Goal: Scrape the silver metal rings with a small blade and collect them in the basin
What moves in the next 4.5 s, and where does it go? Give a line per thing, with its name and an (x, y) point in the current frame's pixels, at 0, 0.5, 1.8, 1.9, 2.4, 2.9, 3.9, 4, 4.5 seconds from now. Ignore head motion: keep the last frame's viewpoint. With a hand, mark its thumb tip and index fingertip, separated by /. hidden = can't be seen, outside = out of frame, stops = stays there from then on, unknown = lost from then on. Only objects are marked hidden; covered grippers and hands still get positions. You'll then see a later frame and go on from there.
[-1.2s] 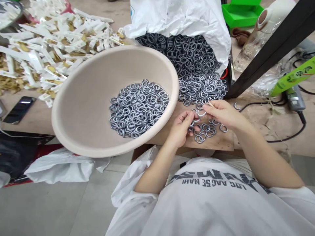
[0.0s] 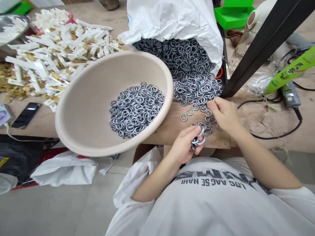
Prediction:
small blade with pale handle: (198, 114) (197, 108) hidden hidden (198, 110) (211, 115) (206, 107) (200, 107) (211, 114)
bunch of silver metal rings: (198, 138) (177, 127) (199, 137) (188, 134) (178, 128) (199, 128) hidden hidden hidden
left hand: (198, 123)/(196, 134) (179, 119)/(182, 117) (199, 124)/(200, 131) (189, 125)/(192, 130) (179, 119)/(179, 121) (201, 121)/(201, 125) unknown
right hand: (205, 105)/(210, 114) (188, 112)/(191, 116) (201, 113)/(206, 120) (196, 110)/(200, 114) (185, 115)/(189, 118) (203, 118)/(202, 118) (199, 111)/(203, 108) (197, 111)/(199, 107) (201, 116)/(200, 116)

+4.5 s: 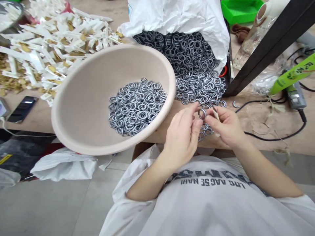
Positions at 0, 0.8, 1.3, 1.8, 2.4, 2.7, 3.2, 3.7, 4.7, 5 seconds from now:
small blade with pale handle: (215, 114) (206, 126) (198, 104) (211, 113) (210, 117) (201, 127) (205, 100) (206, 114) (207, 118) (204, 121)
bunch of silver metal rings: (202, 114) (203, 123) (190, 122) (200, 123) (199, 124) (198, 124) (191, 125) (198, 121) (196, 123) (190, 122)
left hand: (197, 120)/(201, 110) (202, 118)/(201, 130) (190, 118)/(191, 116) (201, 116)/(201, 126) (199, 115)/(198, 131) (198, 114)/(195, 130) (191, 118)/(194, 123) (195, 112)/(199, 120) (194, 113)/(201, 123) (190, 111)/(191, 126)
right hand: (204, 116)/(203, 116) (204, 129)/(212, 135) (199, 106)/(199, 103) (201, 118)/(204, 122) (203, 123)/(206, 124) (199, 132)/(207, 136) (202, 105)/(206, 99) (198, 116)/(198, 119) (197, 117)/(195, 118) (199, 121)/(203, 125)

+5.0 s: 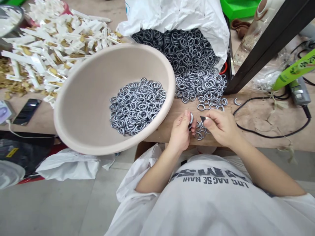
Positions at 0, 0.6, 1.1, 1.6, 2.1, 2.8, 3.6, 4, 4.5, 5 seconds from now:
small blade with pale handle: (204, 119) (204, 112) (204, 108) (207, 113) (204, 112) (199, 124) (204, 110) (206, 105) (210, 108) (205, 116)
bunch of silver metal rings: (190, 121) (204, 133) (191, 126) (187, 123) (193, 124) (196, 126) (203, 134) (179, 123) (200, 125) (196, 124)
left hand: (190, 109)/(192, 124) (200, 118)/(199, 133) (190, 117)/(195, 126) (195, 116)/(196, 121) (196, 112)/(195, 126) (194, 112)/(195, 127) (203, 119)/(199, 135) (180, 114)/(183, 115) (199, 110)/(201, 121) (196, 108)/(198, 124)
right hand: (200, 119)/(203, 123) (205, 110)/(212, 120) (202, 109)/(205, 111) (199, 115)/(205, 121) (201, 116)/(200, 118) (199, 125)/(205, 130) (208, 111)/(215, 122) (205, 107)/(208, 106) (199, 112)/(202, 118) (203, 117)/(206, 121)

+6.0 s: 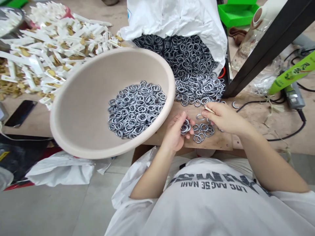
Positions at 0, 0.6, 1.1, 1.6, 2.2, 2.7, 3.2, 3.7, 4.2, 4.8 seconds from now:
small blade with pale handle: (209, 109) (213, 109) (208, 107) (204, 105) (211, 112) (199, 126) (201, 116) (203, 105) (210, 110) (205, 113)
bunch of silver metal rings: (186, 127) (198, 129) (199, 133) (179, 126) (198, 127) (196, 127) (188, 131) (182, 127) (197, 127) (203, 139)
left hand: (186, 112)/(189, 120) (202, 116)/(199, 127) (201, 119)/(198, 131) (179, 113)/(185, 117) (199, 112)/(199, 126) (196, 112)/(196, 126) (190, 117)/(191, 128) (182, 112)/(185, 118) (200, 115)/(198, 126) (204, 127)/(202, 137)
right hand: (201, 112)/(207, 117) (206, 115)/(205, 121) (205, 111)/(210, 122) (199, 109)/(201, 112) (203, 116)/(204, 120) (198, 128)/(204, 131) (202, 103)/(206, 106) (193, 107)/(198, 115) (203, 114)/(206, 123) (204, 116)/(211, 125)

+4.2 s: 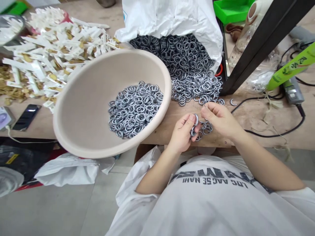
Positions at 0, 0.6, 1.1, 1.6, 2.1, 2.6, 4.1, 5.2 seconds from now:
small blade with pale handle: (207, 108) (202, 111) (197, 127) (204, 117) (200, 116) (203, 115) (202, 118) (211, 119)
bunch of silver metal rings: (194, 125) (200, 137) (171, 133) (176, 130) (176, 129) (176, 129) (185, 131) (195, 135)
left hand: (197, 113)/(196, 124) (201, 125)/(199, 135) (174, 121)/(178, 125) (177, 118)/(180, 120) (183, 120)/(182, 122) (183, 120)/(185, 120) (189, 122)/(190, 131) (197, 127)/(198, 134)
right hand: (200, 112)/(204, 121) (201, 114)/(209, 123) (193, 130)/(198, 128) (199, 120)/(202, 115) (201, 118)/(203, 115) (193, 116)/(194, 120) (199, 122)/(205, 125) (200, 124)/(203, 126)

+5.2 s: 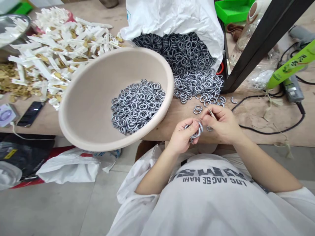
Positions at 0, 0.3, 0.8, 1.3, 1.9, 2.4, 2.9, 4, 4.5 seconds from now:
small blade with pale handle: (212, 114) (208, 126) (211, 116) (202, 127) (197, 108) (202, 102) (211, 111) (209, 108) (213, 104)
bunch of silver metal rings: (196, 130) (194, 130) (196, 131) (195, 130) (181, 126) (180, 122) (197, 120) (142, 116) hidden
left hand: (199, 122)/(199, 130) (198, 119)/(199, 128) (202, 120)/(200, 127) (200, 120)/(198, 128) (181, 114)/(182, 124) (182, 107)/(182, 117) (201, 111)/(201, 116) (157, 104)/(157, 103) (168, 103)/(162, 86)
right hand: (202, 119)/(204, 122) (199, 133)/(197, 120) (202, 122)/(203, 119) (199, 129)/(212, 134) (197, 110)/(199, 108) (200, 105)/(201, 105) (200, 113)/(202, 111) (202, 110)/(205, 111) (205, 106)/(205, 109)

